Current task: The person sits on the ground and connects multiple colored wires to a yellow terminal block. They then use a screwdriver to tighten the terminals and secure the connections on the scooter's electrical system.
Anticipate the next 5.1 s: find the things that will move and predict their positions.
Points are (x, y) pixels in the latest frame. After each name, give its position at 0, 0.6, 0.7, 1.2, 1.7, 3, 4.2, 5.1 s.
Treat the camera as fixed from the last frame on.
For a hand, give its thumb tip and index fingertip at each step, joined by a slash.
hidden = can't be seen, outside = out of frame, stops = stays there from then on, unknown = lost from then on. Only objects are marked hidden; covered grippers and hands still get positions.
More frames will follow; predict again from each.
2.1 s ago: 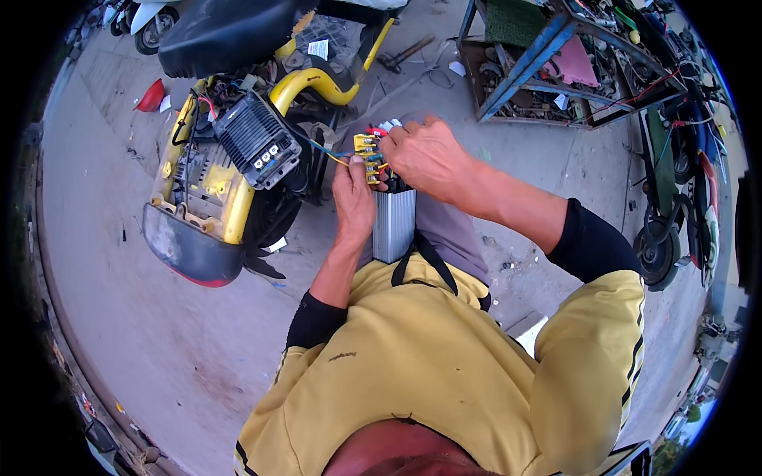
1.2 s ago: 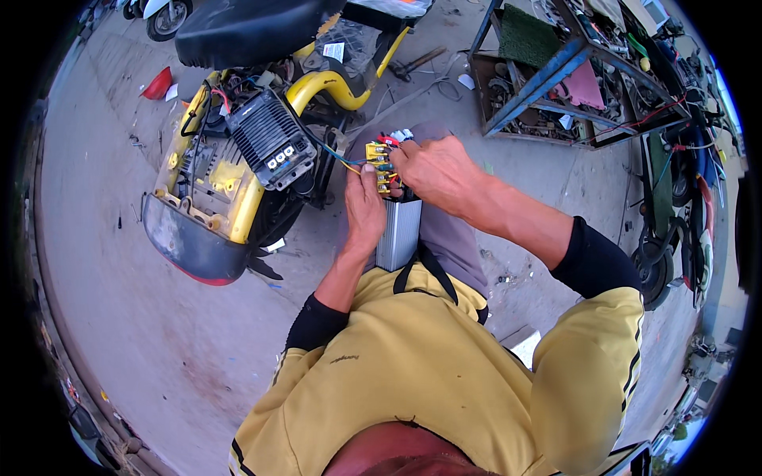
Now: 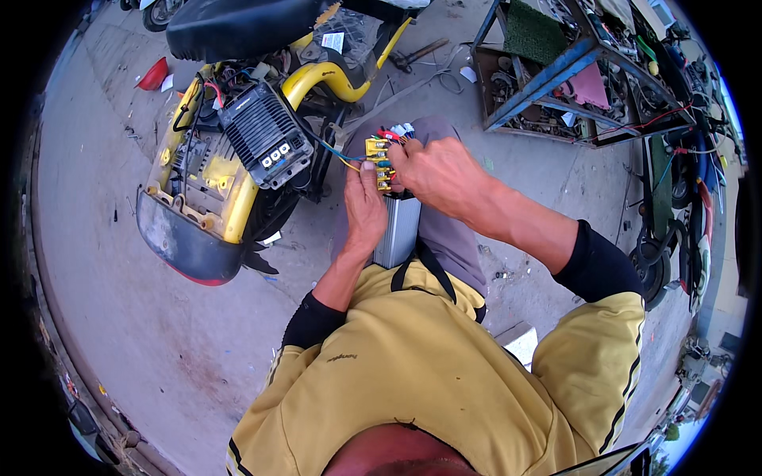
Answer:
right hand: (407, 169)/(411, 155) (406, 173)/(412, 164) (407, 171)/(413, 162) (413, 175)/(418, 167) (405, 177)/(413, 166) (407, 179)/(410, 175) (432, 169)/(432, 163) (406, 181)/(408, 175)

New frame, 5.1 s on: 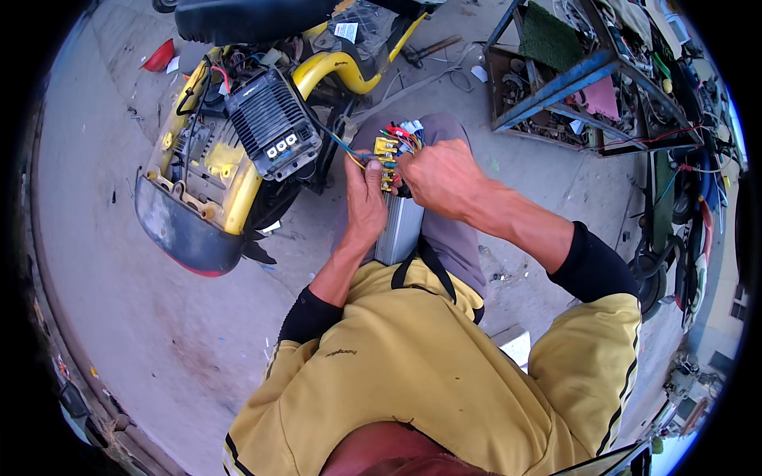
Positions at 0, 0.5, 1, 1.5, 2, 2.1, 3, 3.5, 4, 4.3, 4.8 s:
small teal-handled screwdriver: (408, 155) (406, 155) (396, 150) (394, 152) (394, 154) (395, 155) (394, 156) (396, 153) (393, 152) stops
right hand: (413, 179)/(416, 173) (429, 167)/(432, 160) (423, 164)/(424, 154) (427, 160)/(423, 146) (421, 167)/(418, 152) (423, 167)/(420, 151) (421, 162)/(430, 159) (421, 166)/(426, 155) (418, 159)/(417, 146) (419, 163)/(416, 151) (417, 173)/(421, 166)

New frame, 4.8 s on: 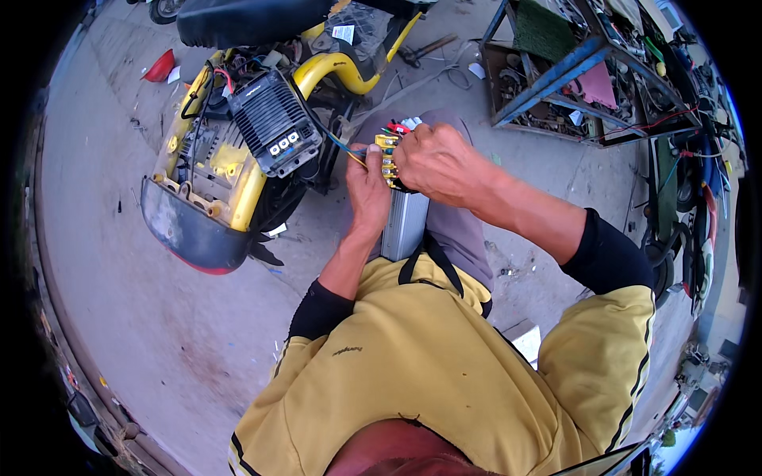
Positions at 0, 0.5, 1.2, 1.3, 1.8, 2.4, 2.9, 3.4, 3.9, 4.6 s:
small teal-handled screwdriver: (393, 152) (391, 153) (393, 156) (393, 157) (402, 152) (411, 166) (418, 178) (447, 183) (406, 156) (405, 154)
left hand: (373, 147)/(379, 156) (371, 148)/(376, 159) (372, 148)/(374, 160) (372, 148)/(375, 160) (371, 149)/(373, 159) (372, 147)/(376, 159) (373, 147)/(374, 147) (377, 137)/(391, 135) (386, 135)/(404, 134) (383, 140)/(406, 138)
right hand: (419, 167)/(423, 159) (417, 162)/(425, 156) (405, 157)/(418, 158) (404, 156)/(419, 158) (417, 157)/(429, 152) (420, 180)/(423, 173) (445, 191)/(424, 175) (458, 180)/(454, 175) (416, 158)/(416, 146) (417, 158)/(413, 145)

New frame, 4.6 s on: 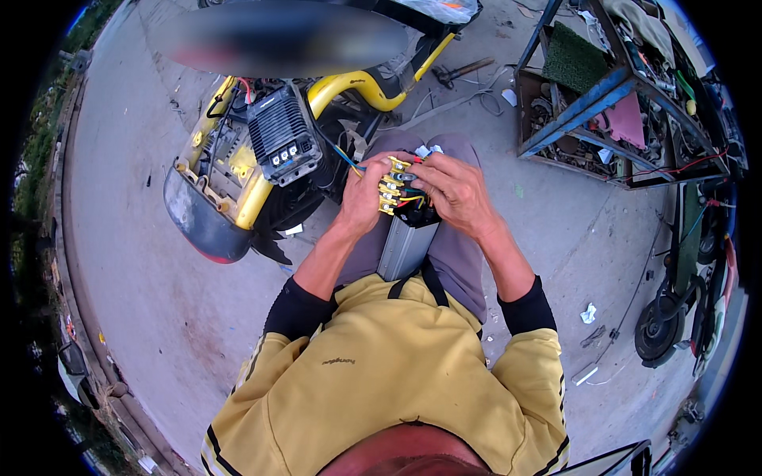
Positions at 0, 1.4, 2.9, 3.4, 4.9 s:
small teal-handled screwdriver: (406, 177) (400, 186) (398, 194) (404, 193) (437, 182)
left hand: (386, 161)/(412, 162) (382, 161)/(409, 159) (378, 161)/(404, 157) (380, 155)/(404, 155) (373, 195)/(386, 174)
right hand: (418, 183)/(414, 169) (406, 193)/(406, 181) (402, 201)/(404, 187) (407, 202)/(410, 188) (418, 180)/(410, 179)

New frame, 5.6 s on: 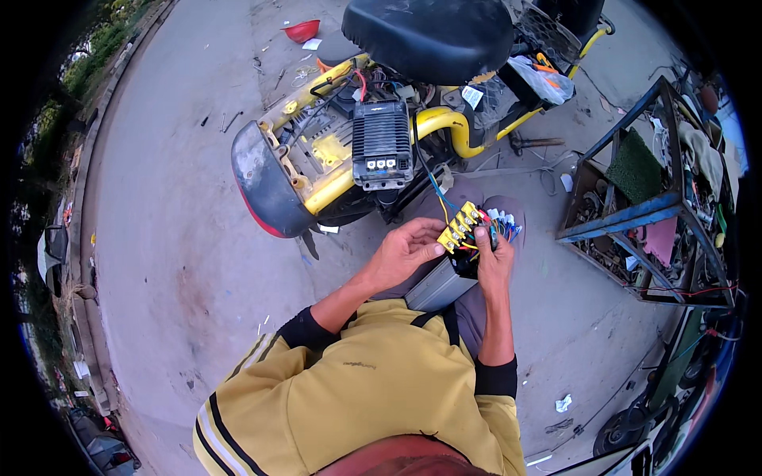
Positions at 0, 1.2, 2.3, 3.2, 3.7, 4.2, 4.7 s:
small teal-handled screwdriver: (493, 236) (475, 200) (365, 117) hidden hidden (587, 186) (569, 281)
black finned controller box: (382, 145) (381, 144) (388, 151) (389, 157) (383, 146) (401, 155) (401, 155)
left hand: (441, 246)/(443, 226) (367, 120)/(366, 98) (360, 120)/(413, 118) (358, 128)/(406, 121) (345, 143)/(400, 97) (501, 176)/(517, 125) (485, 103)/(493, 79)
right hand: (478, 227)/(474, 231) (440, 193)/(454, 176) (360, 185)/(406, 129) (374, 182)/(413, 127) (365, 185)/(409, 128) (517, 210)/(512, 204) (532, 284)/(537, 270)

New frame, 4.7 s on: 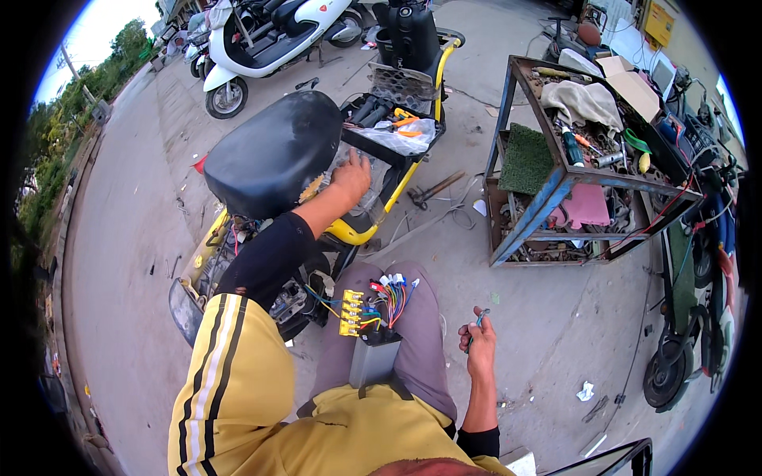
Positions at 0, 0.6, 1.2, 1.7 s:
small teal-handled screwdriver: (480, 319) (435, 244) (370, 169) (353, 173)
left hand: (361, 187)/(360, 162) (293, 306)/(303, 271) (270, 374)/(269, 354) (248, 336)/(246, 328)
right hand: (471, 326)/(473, 310) (441, 257)/(440, 246) (384, 174)/(383, 171) (447, 264)/(447, 264)

